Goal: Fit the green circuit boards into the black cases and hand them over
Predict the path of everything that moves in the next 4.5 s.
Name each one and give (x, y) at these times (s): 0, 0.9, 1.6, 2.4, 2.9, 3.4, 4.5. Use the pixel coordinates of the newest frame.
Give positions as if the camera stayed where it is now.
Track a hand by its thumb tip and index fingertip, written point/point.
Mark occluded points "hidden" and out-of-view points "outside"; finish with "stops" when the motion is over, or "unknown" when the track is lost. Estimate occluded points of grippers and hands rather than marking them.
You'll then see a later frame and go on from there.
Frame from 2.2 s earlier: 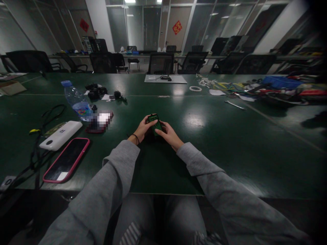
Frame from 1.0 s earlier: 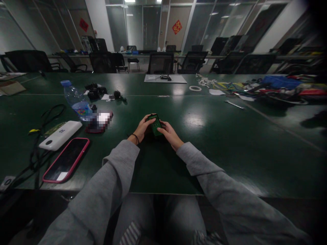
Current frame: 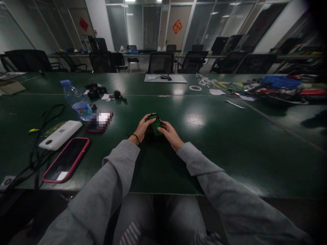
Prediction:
right hand: (158, 128)/(158, 121) (158, 127)/(158, 121) (162, 124)/(161, 119) (160, 126)/(161, 119) (160, 127)/(166, 114) (150, 136)/(154, 119) (152, 133)/(155, 124)

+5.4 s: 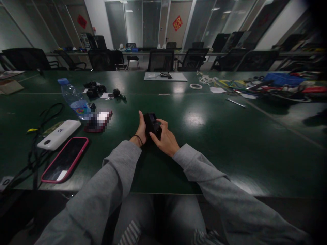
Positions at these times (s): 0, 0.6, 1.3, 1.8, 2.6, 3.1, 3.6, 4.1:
black case: (152, 125) (154, 123) (154, 124) (165, 114) (161, 123) (157, 124) (157, 124) (161, 123)
left hand: (139, 112)/(158, 118) (141, 112)/(159, 115) (139, 112)/(156, 116) (133, 113)/(150, 112) (136, 112)/(151, 113) (138, 111)/(150, 116) (139, 111)/(155, 116) (133, 109)/(147, 114)
right hand: (150, 134)/(157, 120) (153, 130)/(158, 120) (154, 131)/(158, 117) (163, 123)/(171, 108) (160, 126)/(166, 116) (146, 138)/(150, 122) (150, 135)/(153, 119) (160, 124)/(166, 113)

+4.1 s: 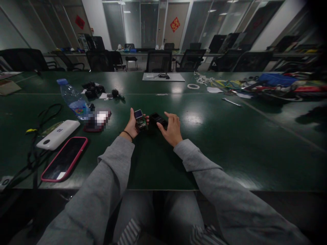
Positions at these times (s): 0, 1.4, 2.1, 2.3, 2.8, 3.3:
left hand: (132, 109)/(146, 114) (140, 110)/(152, 118) stops
right hand: (158, 123)/(164, 113) (157, 125)/(161, 113) (154, 126)/(160, 113) (155, 127)/(160, 114) (157, 125)/(162, 115) (160, 122)/(162, 120)

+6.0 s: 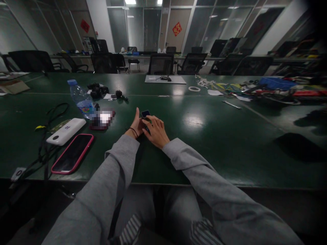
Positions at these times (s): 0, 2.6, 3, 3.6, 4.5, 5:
black case with fitted circuit board: (298, 146) hidden (257, 124) (160, 120) stops
left hand: (137, 109)/(153, 115) (141, 105)/(155, 112) (143, 106)/(156, 113) (159, 122)/(159, 118) (157, 123)/(155, 116) (157, 122)/(154, 116)

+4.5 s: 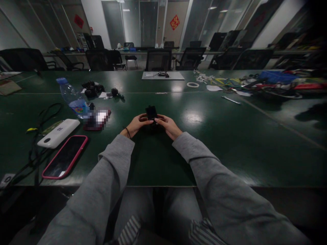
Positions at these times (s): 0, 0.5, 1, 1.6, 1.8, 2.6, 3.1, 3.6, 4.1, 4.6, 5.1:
left hand: (153, 122)/(151, 115) (153, 121)/(151, 114) (153, 121)/(151, 115) (152, 117)/(149, 114) (152, 118)/(149, 113) (153, 118)/(147, 113) (147, 109)/(151, 114) (149, 110)/(155, 117) (148, 110)/(151, 118) (141, 108)/(153, 115) (137, 111)/(155, 115)
right hand: (155, 120)/(155, 115) (155, 121)/(156, 115) (155, 122)/(156, 116) (154, 121)/(156, 116) (154, 122)/(156, 116) (153, 122)/(156, 115) (155, 119)/(154, 116) (157, 116)/(152, 120) (151, 121)/(150, 121) (158, 115)/(154, 117) (146, 128)/(152, 115)

